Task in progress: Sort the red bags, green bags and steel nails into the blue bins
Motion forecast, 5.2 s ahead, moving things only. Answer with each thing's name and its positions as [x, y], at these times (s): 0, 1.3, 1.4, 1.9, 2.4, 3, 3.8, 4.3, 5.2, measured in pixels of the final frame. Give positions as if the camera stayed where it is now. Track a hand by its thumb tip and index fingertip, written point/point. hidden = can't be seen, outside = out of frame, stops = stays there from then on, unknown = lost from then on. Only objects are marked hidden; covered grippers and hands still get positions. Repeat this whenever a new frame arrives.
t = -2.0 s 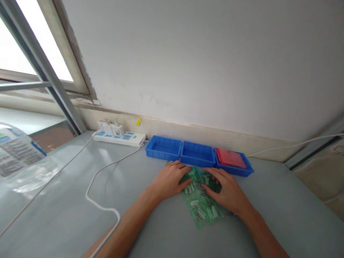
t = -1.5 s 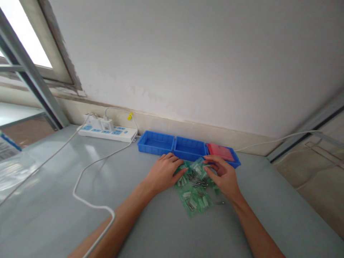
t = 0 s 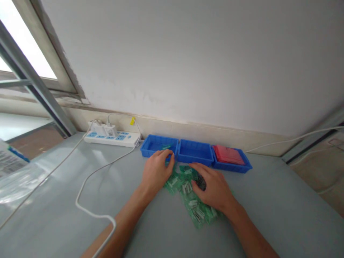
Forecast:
small green bag: [187, 173] [188, 158] [181, 150] [169, 149] stops
small green bag: [172, 184] [172, 184] [172, 184] [172, 184] [175, 182] [191, 167] [158, 150] stops
small green bag: hidden hidden hidden hidden hidden [176, 186] [176, 186] [178, 180] [194, 166]
left hand: [173, 156]/[175, 157] [189, 161]/[183, 163] [182, 153]/[177, 153] [170, 170]/[175, 168] [169, 169]/[181, 165] [196, 170]/[190, 170] [184, 161]/[177, 162] [177, 184]/[186, 174] [195, 168]/[187, 169]
right hand: [194, 181]/[188, 166] [203, 164]/[200, 158] [202, 166]/[198, 159] [204, 166]/[198, 161] [201, 170]/[195, 165] [195, 171]/[196, 169] [196, 168]/[195, 169] [198, 167]/[197, 168] [199, 167]/[200, 165]

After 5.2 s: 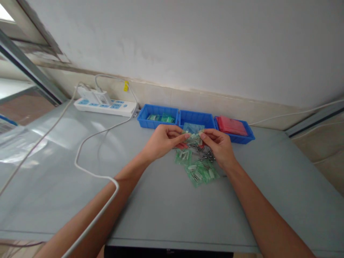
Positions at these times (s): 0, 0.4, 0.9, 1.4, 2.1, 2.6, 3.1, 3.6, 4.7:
small green bag: [193, 135] [160, 109] [156, 116] [156, 116] [156, 116] [156, 116] hidden hidden hidden
small green bag: [211, 172] [211, 172] [211, 172] [222, 157] [211, 140] [200, 141] [161, 115] stops
small green bag: hidden hidden hidden [209, 172] [209, 172] [209, 172] [209, 172] [208, 170] [200, 143]
left hand: [194, 135]/[186, 138] [160, 109]/[161, 114] [192, 155]/[191, 145] [196, 161]/[198, 151] [199, 145]/[199, 142] [198, 141]/[192, 147] [170, 114]/[173, 115] [199, 160]/[198, 152] [200, 142]/[189, 151]
right hand: [199, 135]/[199, 134] [205, 130]/[201, 132] [209, 145]/[207, 144] [223, 153]/[225, 145] [211, 143]/[218, 131] [206, 134]/[210, 129] [214, 139]/[211, 138] [213, 175]/[220, 163] [203, 144]/[204, 140]

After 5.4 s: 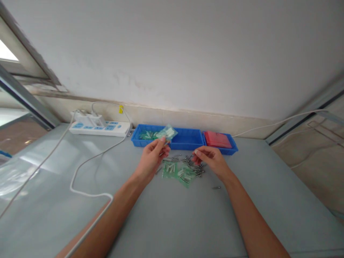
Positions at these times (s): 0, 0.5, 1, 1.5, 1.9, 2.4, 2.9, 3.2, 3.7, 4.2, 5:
small green bag: [167, 134] [159, 136] [159, 136] [159, 136] [159, 136] hidden hidden hidden hidden hidden hidden
small green bag: [186, 176] [186, 176] [184, 168] [186, 164] [188, 162] [156, 135] [154, 136] [154, 136] [154, 136] [154, 136] hidden
small green bag: [170, 170] [170, 170] [170, 170] [170, 170] [170, 170] [170, 170] [170, 167] [170, 168] [169, 169] [178, 162] [159, 137]
steel nail: [217, 188] [217, 188] [217, 188] [217, 188] [217, 188] [217, 188] [217, 188] [216, 188] [192, 177] hidden hidden
left hand: [168, 138]/[168, 145] [178, 152]/[179, 149] [183, 166]/[182, 163] [183, 159]/[184, 154] [189, 165]/[183, 164] [148, 127]/[149, 137] [183, 160]/[181, 160] [184, 164]/[180, 166] [171, 174]/[174, 163] [170, 165]/[180, 153] [165, 138]/[160, 130]
right hand: [194, 153]/[192, 156] [189, 178]/[192, 165] [192, 173]/[188, 164] [189, 172]/[186, 158] [191, 160]/[192, 160] [190, 157]/[189, 156] [207, 179]/[209, 170] [219, 196]/[220, 190] [195, 179]/[197, 176] [186, 170]/[184, 164] [187, 157]/[187, 158]

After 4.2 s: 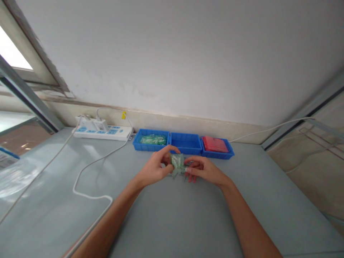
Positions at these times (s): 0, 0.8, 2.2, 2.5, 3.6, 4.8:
small green bag: [178, 164] [160, 141] [156, 140] stops
left hand: [170, 168]/[179, 156] [166, 142]/[161, 134] [174, 158]/[171, 161] [177, 158]/[176, 162] [184, 157]/[179, 169] [183, 164]/[184, 164]
right hand: [185, 172]/[183, 167] [187, 160]/[186, 161] [205, 167]/[205, 162] [198, 166]/[196, 160] [195, 165]/[189, 161] [193, 151]/[186, 161]

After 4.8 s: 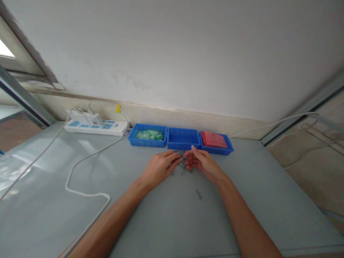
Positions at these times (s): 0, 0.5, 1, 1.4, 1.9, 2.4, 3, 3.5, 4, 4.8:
steel nail: [199, 194] [199, 194] [199, 194] [203, 181] [198, 167] [192, 153] [190, 144] [187, 136] stops
left hand: [181, 161]/[182, 161] [178, 159]/[178, 157] [166, 152]/[161, 158] [174, 156]/[173, 161] [175, 155]/[173, 161] [176, 160]/[176, 164] [169, 164]/[169, 160] [165, 162]/[171, 159] [173, 155]/[175, 155] [175, 158]/[177, 154]
right hand: [190, 148]/[184, 157] [191, 149]/[186, 151] [192, 152]/[191, 144] [205, 183]/[198, 173] [196, 170]/[194, 156] [193, 152]/[195, 150] [196, 146]/[195, 140] [204, 144]/[203, 142] [194, 151]/[192, 149] [188, 159]/[185, 154]

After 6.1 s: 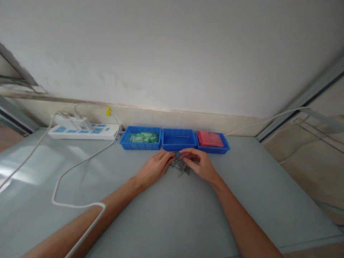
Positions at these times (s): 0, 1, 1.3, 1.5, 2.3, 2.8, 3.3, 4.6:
steel nail: hidden hidden hidden hidden hidden [180, 149] [184, 140] hidden
left hand: [173, 160]/[174, 160] [167, 154]/[168, 153] [164, 158]/[169, 155] [165, 160]/[168, 158] [169, 160]/[171, 158] [166, 159]/[166, 158] [165, 159]/[164, 161] [167, 158]/[167, 160]
right hand: [184, 161]/[179, 154] [186, 156]/[183, 145] [188, 154]/[188, 139] [189, 153]/[189, 141] [179, 164]/[174, 156] [185, 156]/[182, 148] [187, 154]/[186, 139] [185, 157]/[182, 147]

